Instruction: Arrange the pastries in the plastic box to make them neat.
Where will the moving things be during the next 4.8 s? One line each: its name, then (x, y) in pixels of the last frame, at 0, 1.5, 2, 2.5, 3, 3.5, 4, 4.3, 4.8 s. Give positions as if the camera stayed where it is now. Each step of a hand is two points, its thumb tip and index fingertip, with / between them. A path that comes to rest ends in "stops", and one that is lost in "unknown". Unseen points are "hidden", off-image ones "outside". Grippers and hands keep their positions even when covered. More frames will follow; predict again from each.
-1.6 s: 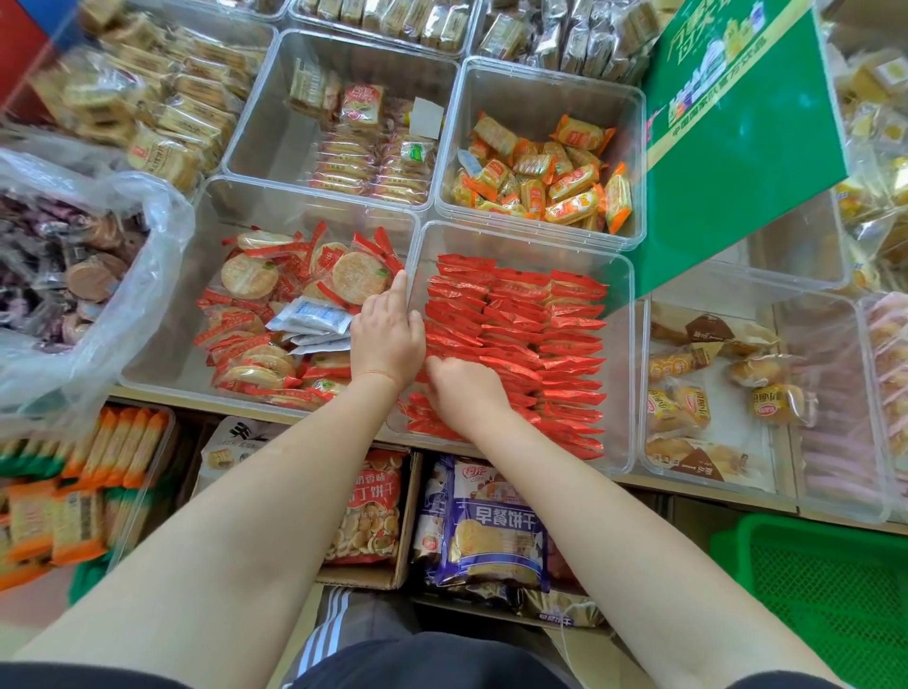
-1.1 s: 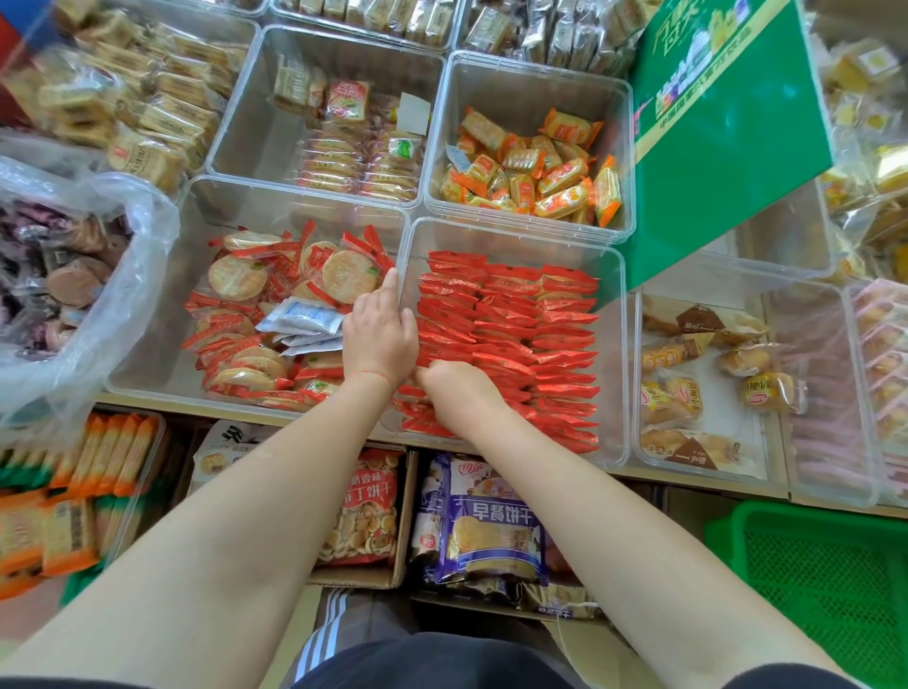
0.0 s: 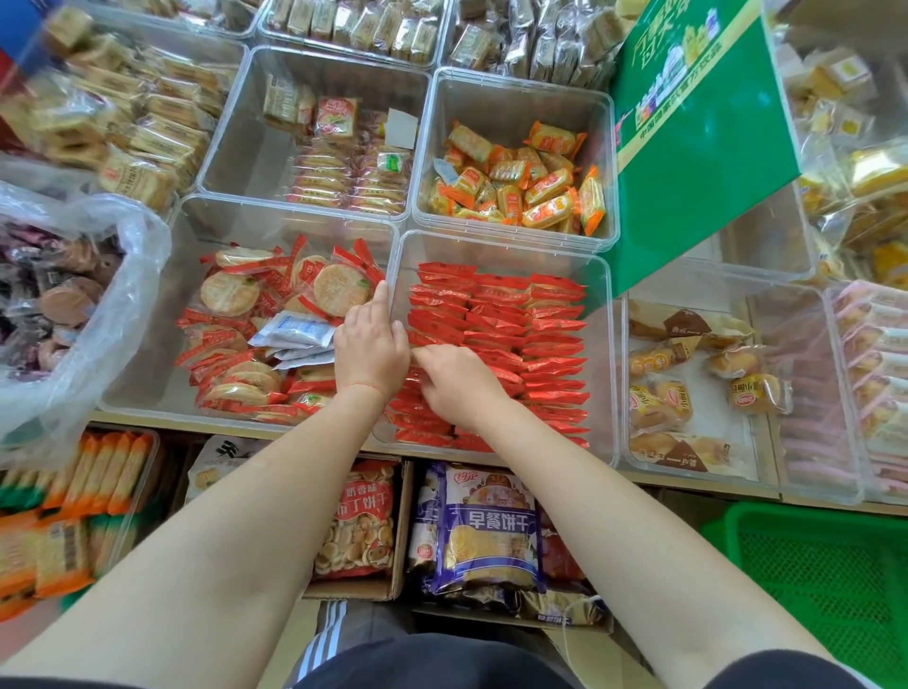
right hand: (429, 374)/(407, 356) (418, 334)/(421, 303) (404, 343)/(420, 304) (388, 407)/(407, 324) (401, 431)/(404, 323) (412, 437)/(416, 333) (459, 361)/(489, 314) (454, 357)/(486, 314) (472, 420)/(475, 379)

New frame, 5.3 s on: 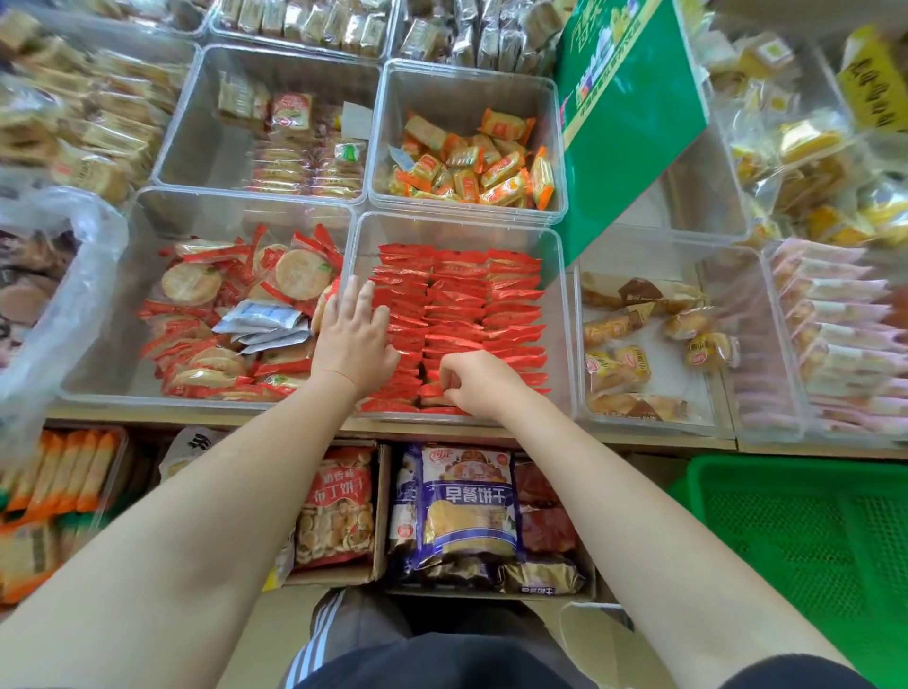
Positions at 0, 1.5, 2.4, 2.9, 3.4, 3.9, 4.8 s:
left hand: (389, 342)/(380, 310) (402, 318)/(380, 285) (402, 316)/(379, 287) (401, 316)/(379, 285) (401, 316)/(380, 283) (400, 313)/(381, 283) (457, 388)/(450, 388)
right hand: (453, 386)/(446, 388) (451, 364)/(440, 361) (455, 288)/(461, 260) (477, 288)/(502, 272) (490, 335)/(501, 347) (497, 323)/(494, 316) (510, 384)/(504, 387)

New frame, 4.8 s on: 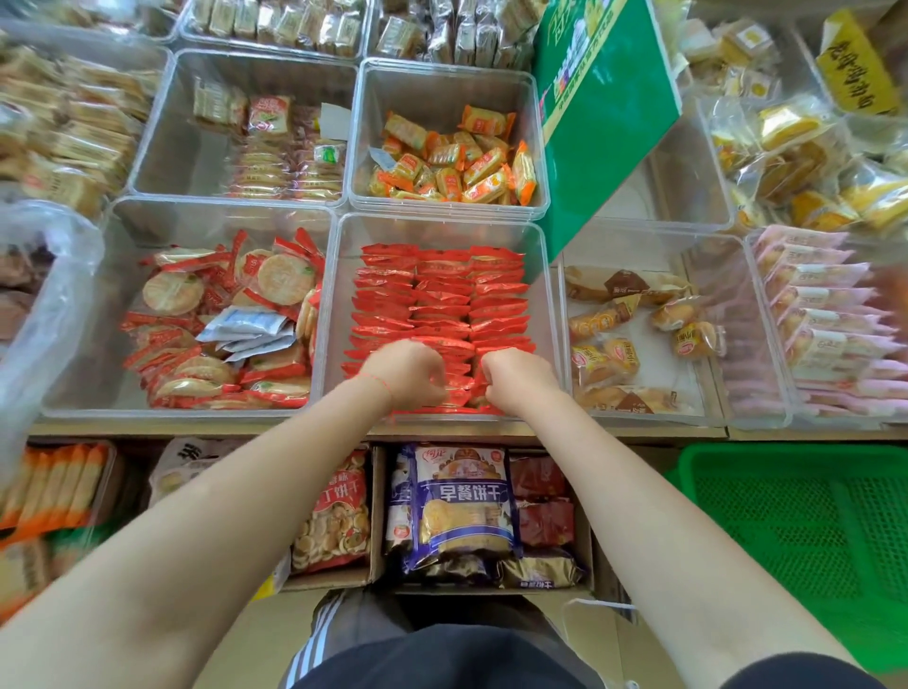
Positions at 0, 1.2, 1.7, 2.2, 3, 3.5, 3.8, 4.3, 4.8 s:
left hand: (444, 388)/(438, 388) (461, 360)/(456, 340) (433, 360)/(429, 325) (385, 325)/(382, 278) (349, 293)/(342, 249) (350, 295)/(346, 253) stops
right hand: (497, 382)/(491, 384) (502, 360)/(494, 355) (468, 358)/(472, 329) (421, 352)/(421, 322) (384, 288)/(392, 252) (383, 288)/(390, 276) (395, 280)/(391, 277) (383, 267)/(385, 272) (393, 266)/(393, 267)

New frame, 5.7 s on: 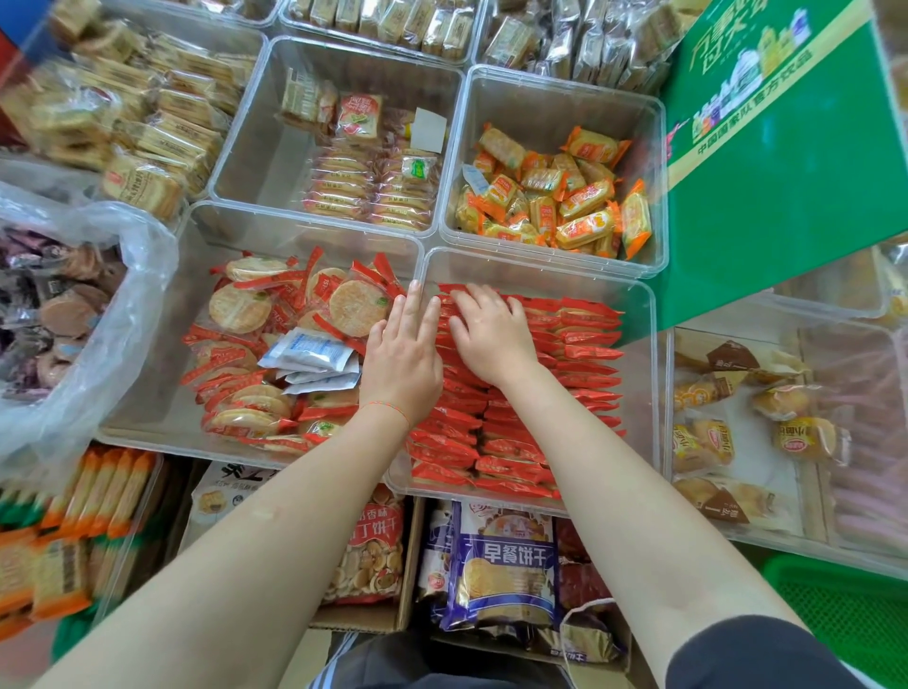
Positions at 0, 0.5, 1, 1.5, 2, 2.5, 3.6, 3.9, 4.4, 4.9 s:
left hand: (427, 345)/(430, 297) (431, 341)/(431, 296) (430, 339)/(432, 299) (443, 439)/(436, 443) (444, 460)/(440, 440) (426, 457)/(422, 453) (490, 360)/(481, 314) (511, 360)/(510, 313) (550, 402)/(547, 343) (526, 445)/(530, 438)
right hand: (455, 315)/(457, 290) (479, 339)/(484, 332) (439, 401)/(450, 382) (471, 462)/(460, 460) (476, 459)/(468, 455) (520, 418)/(500, 406) (517, 366)/(529, 325) (540, 353)/(552, 314) (554, 360)/(581, 327) (592, 438)/(587, 432)

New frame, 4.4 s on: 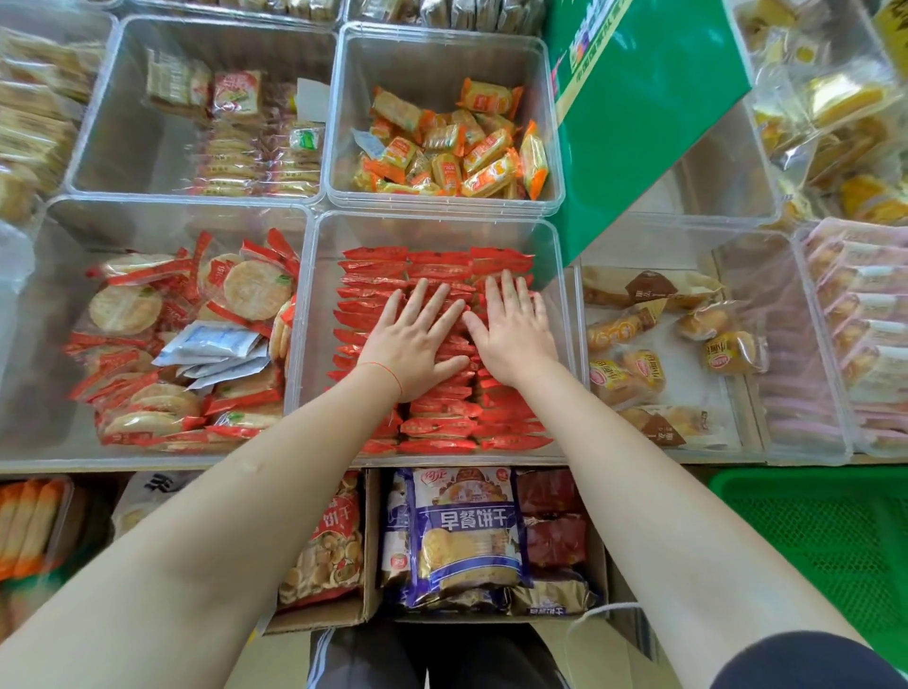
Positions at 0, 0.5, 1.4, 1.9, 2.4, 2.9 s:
left hand: (468, 353)/(460, 296) (448, 400)/(453, 394) (429, 394)/(434, 392) (480, 393)/(480, 387) (430, 424)/(434, 420) (430, 406)/(435, 411)
right hand: (468, 312)/(495, 276) (513, 382)/(507, 376) (535, 382)/(517, 380) (525, 393)/(507, 386) (524, 393)/(508, 398) (519, 400)/(508, 404)

